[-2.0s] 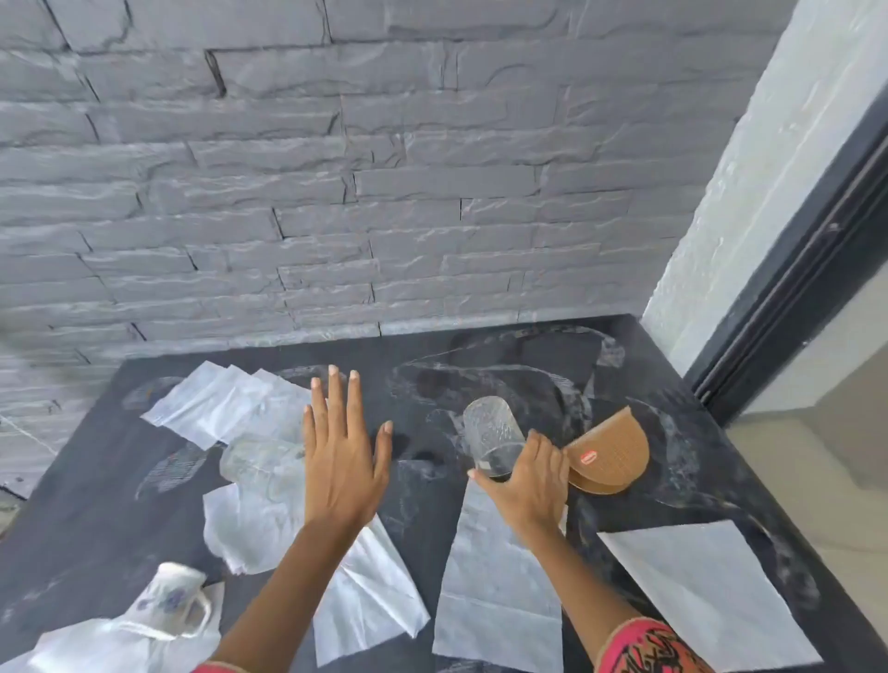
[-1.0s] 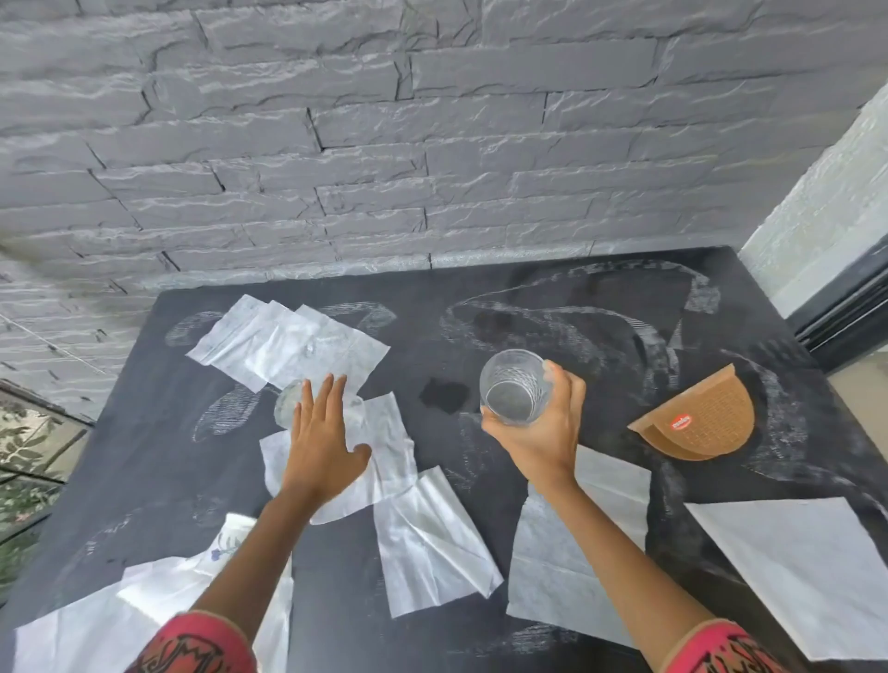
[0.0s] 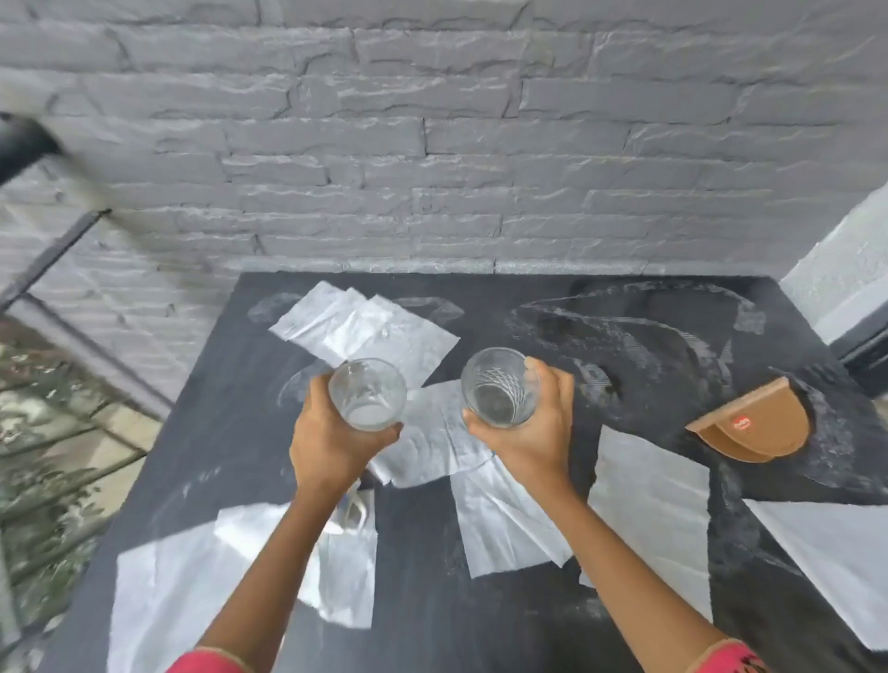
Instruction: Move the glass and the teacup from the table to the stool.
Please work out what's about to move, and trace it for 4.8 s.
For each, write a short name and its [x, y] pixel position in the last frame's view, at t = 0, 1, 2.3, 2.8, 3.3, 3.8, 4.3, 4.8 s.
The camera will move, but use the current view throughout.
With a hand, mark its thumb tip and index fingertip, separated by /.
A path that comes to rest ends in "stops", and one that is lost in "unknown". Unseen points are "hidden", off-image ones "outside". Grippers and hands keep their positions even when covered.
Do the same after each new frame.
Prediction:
clear textured drinking glass: [499, 387] outside outside stops
clear drinking glass: [368, 394] outside outside stops
white floral teacup: [350, 509] [350, 509] [350, 509] [350, 509] [327, 503] [341, 498] [289, 498] outside
left hand: [403, 426]/[343, 376] outside outside outside [279, 575]/[213, 536] [343, 526]/[303, 506] [295, 538]/[243, 510] outside
right hand: [464, 419]/[518, 360] outside outside outside [324, 535]/[333, 513] [353, 554]/[357, 530] [310, 530]/[309, 526] outside

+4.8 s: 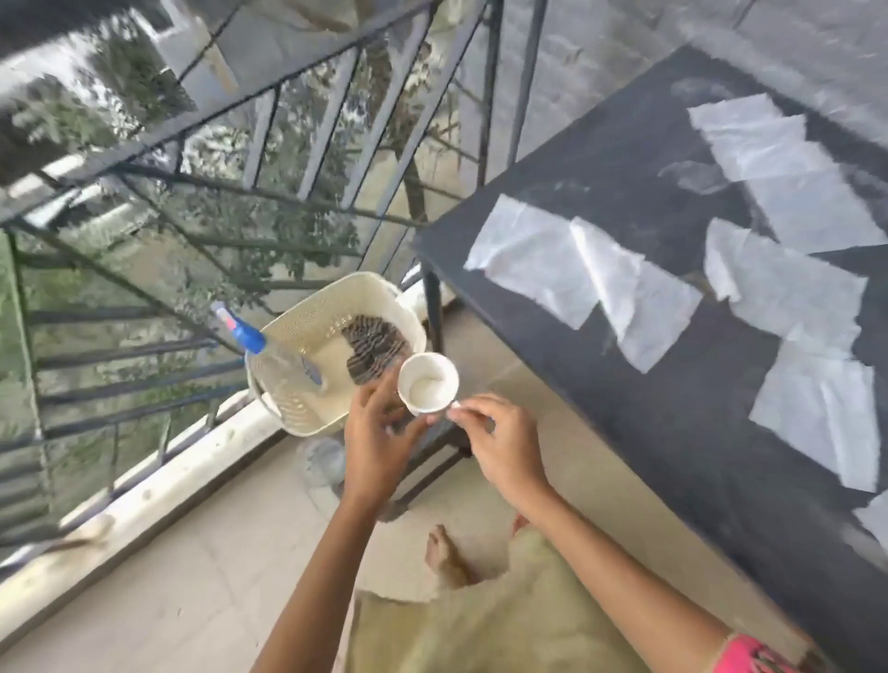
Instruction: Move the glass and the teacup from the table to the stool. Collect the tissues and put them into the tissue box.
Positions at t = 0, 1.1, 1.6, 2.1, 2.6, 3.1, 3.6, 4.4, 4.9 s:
white floral teacup: [427, 383] [411, 413] hidden hidden hidden hidden hidden hidden hidden
left hand: [435, 417]/[405, 362] [412, 466]/[395, 424] [413, 393]/[390, 337] outside outside outside outside outside outside
right hand: [454, 411]/[455, 409] [413, 434]/[413, 435] [423, 365]/[429, 346] outside outside outside outside outside outside

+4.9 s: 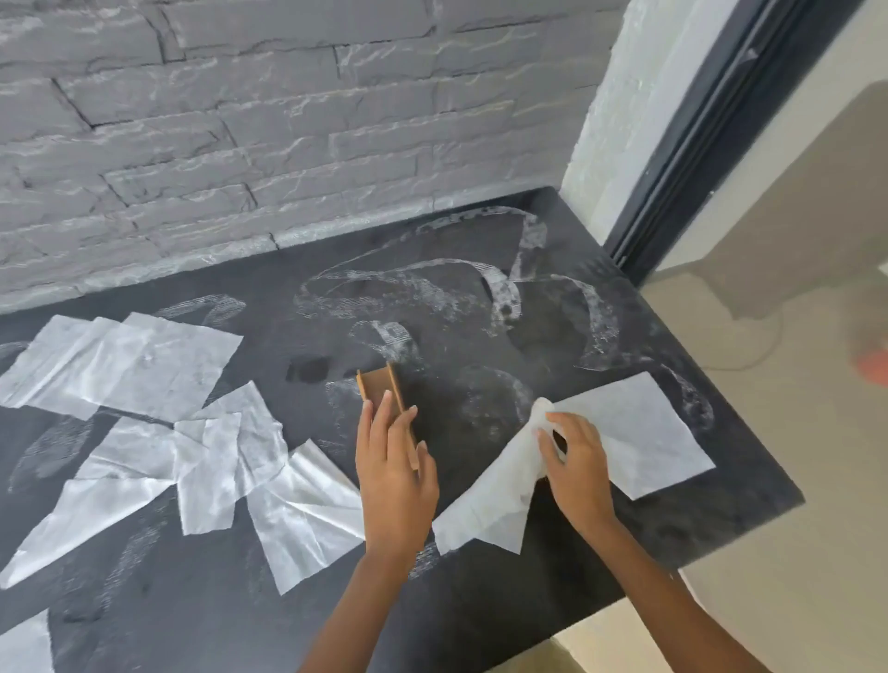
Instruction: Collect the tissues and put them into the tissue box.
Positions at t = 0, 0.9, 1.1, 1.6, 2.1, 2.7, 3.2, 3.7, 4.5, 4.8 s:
white paper tissues: [499, 493] [535, 467] [535, 452] [533, 438] [519, 408] [494, 386] [514, 439] [337, 522] [120, 660] [102, 632]
white paper tissue: [641, 433] [641, 433] [641, 433] [641, 433] [637, 431] [564, 333] hidden hidden hidden hidden
white paper tissue: [307, 513] [307, 513] [307, 513] [307, 513] [307, 513] [307, 513] [307, 513] [307, 513] [307, 513] [280, 518]
left hand: [423, 445]/[415, 411] [549, 473]/[520, 402] [517, 416]/[525, 418] [496, 408]/[511, 399] [480, 390]/[500, 370] [494, 397]/[511, 376] [473, 404]/[501, 390] [248, 496]/[291, 473] [21, 633]/[71, 603] [34, 602]/[91, 566]
right hand: [542, 436]/[547, 421] [537, 396]/[536, 406] [514, 380]/[512, 384] [698, 452]/[715, 452] [694, 426]/[698, 439] [521, 331]/[518, 338] [451, 348]/[446, 335] [343, 406]/[330, 407] [315, 507]/[324, 507] [289, 464]/[287, 487]

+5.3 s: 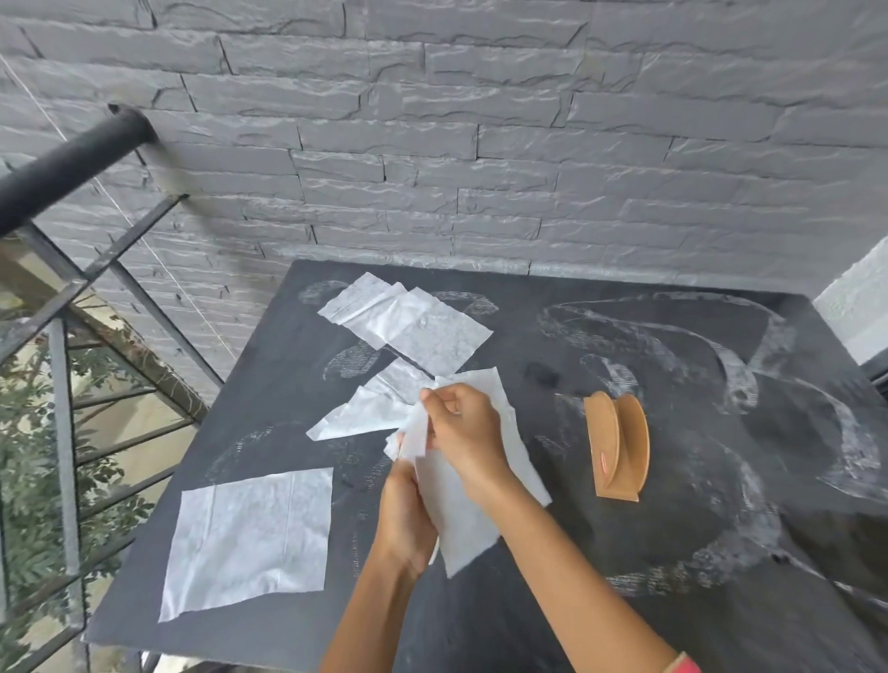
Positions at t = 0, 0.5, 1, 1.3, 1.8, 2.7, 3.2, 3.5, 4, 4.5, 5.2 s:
white paper tissues: [451, 493] [441, 500] [415, 483] [409, 473] [413, 461] [357, 500] [306, 487] [299, 479] [309, 441] [312, 441] [343, 418]
white paper tissue: [475, 410] [475, 410] [470, 411] [488, 416] [504, 427] hidden hidden hidden hidden hidden hidden
white paper tissue: [375, 404] [375, 404] [375, 404] [375, 404] [375, 404] [375, 404] [383, 405] [424, 394] [437, 394] [446, 401] [489, 439]
left hand: [417, 441]/[459, 438] [400, 454]/[439, 454] [344, 445]/[407, 436] [380, 444]/[402, 440] [360, 431]/[411, 427] [303, 481]/[349, 466] [260, 479]/[303, 453] [251, 468]/[296, 440] [272, 431]/[314, 406] [278, 430]/[321, 406] [318, 410]/[366, 393]
right hand: [425, 389]/[424, 405] [474, 424]/[447, 408] [502, 413]/[509, 417] [516, 394]/[515, 398] [484, 386]/[485, 386] [435, 390]/[433, 402] [427, 388]/[426, 394] [445, 370]/[449, 368] [432, 392]/[434, 393] [462, 386]/[450, 375] [488, 374]/[467, 339]

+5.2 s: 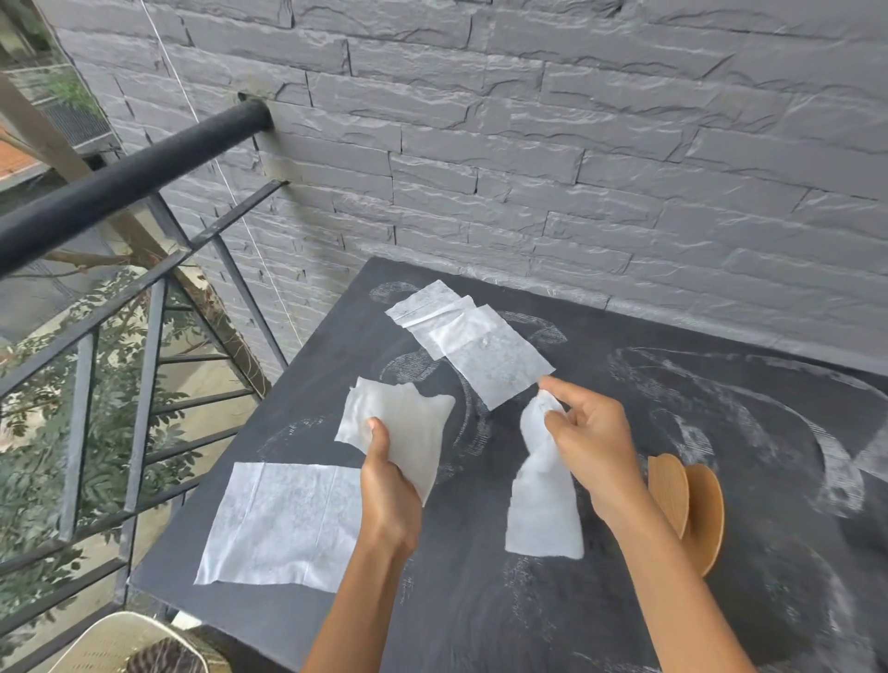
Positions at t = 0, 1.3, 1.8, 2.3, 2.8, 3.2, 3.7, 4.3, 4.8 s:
white paper tissues: [398, 430] [409, 426] [398, 420] [400, 433] [397, 458] [402, 462] [396, 466] [386, 439] [429, 482]
white paper tissue: [493, 355] [493, 355] [494, 379] [528, 425] [426, 394] hidden hidden hidden hidden
white paper tissue: [427, 315] [427, 315] [427, 315] [427, 315] [427, 315] [427, 315] [496, 458] [590, 433] [473, 429]
left hand: [376, 417]/[425, 409] [385, 418]/[413, 410] [371, 415]/[403, 404] [373, 433]/[415, 424] [363, 441]/[427, 430] [372, 457]/[410, 453] [353, 461]/[393, 451] [364, 435]/[407, 425] [376, 437]/[440, 423]
right hand: [555, 417]/[538, 375] [530, 389]/[520, 385] [520, 391]/[521, 395] [534, 390]/[534, 394] [404, 401]/[393, 407] [495, 415]/[488, 416] [536, 451]/[536, 461] [589, 392]/[591, 395] [382, 377]/[387, 397]

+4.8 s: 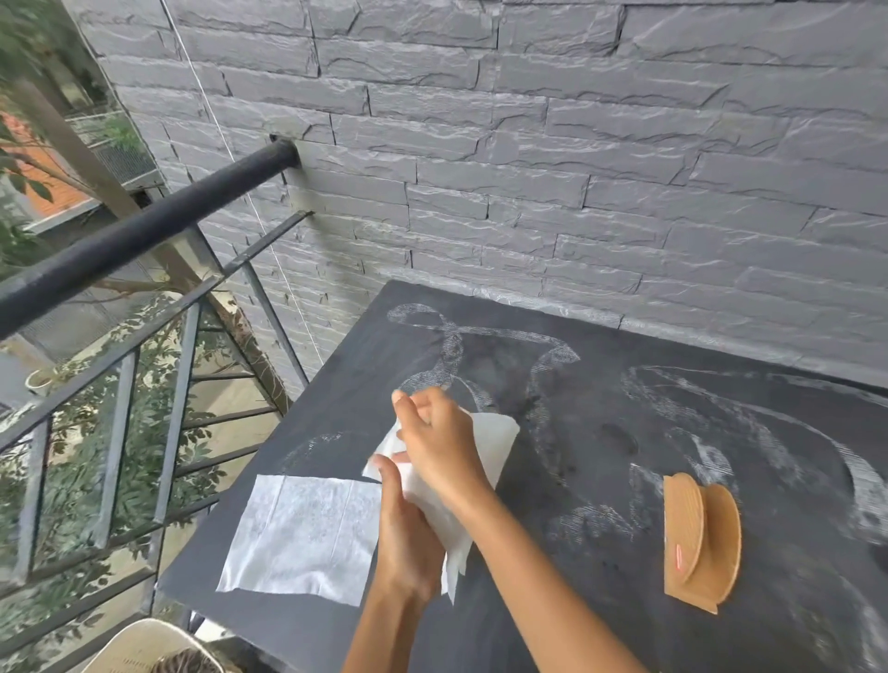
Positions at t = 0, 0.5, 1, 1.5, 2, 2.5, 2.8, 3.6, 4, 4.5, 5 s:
white paper tissues: [437, 493] [370, 507] [237, 530] [279, 501] [409, 477] [483, 540] [503, 518] [664, 551] [740, 559] [820, 528] [794, 495]
white paper tissue: [301, 536] [301, 536] [301, 536] [384, 507] [450, 527] hidden hidden hidden hidden hidden hidden
left hand: [387, 448]/[449, 436] [330, 488]/[373, 475] [201, 527]/[246, 503] [252, 494]/[290, 471] [387, 466]/[431, 462] [467, 491]/[505, 500] [501, 508]/[519, 512] [611, 468]/[592, 461] [688, 524]/[699, 478] [797, 460]/[786, 447] [768, 459]/[799, 445]
right hand: [394, 390]/[398, 410] [406, 414]/[399, 420] [394, 585]/[375, 576] [456, 481]/[460, 484] [503, 436]/[500, 449] [536, 416]/[526, 411] [610, 465]/[591, 495] [725, 542]/[744, 497] [811, 571]/[818, 564] outside [816, 530]/outside

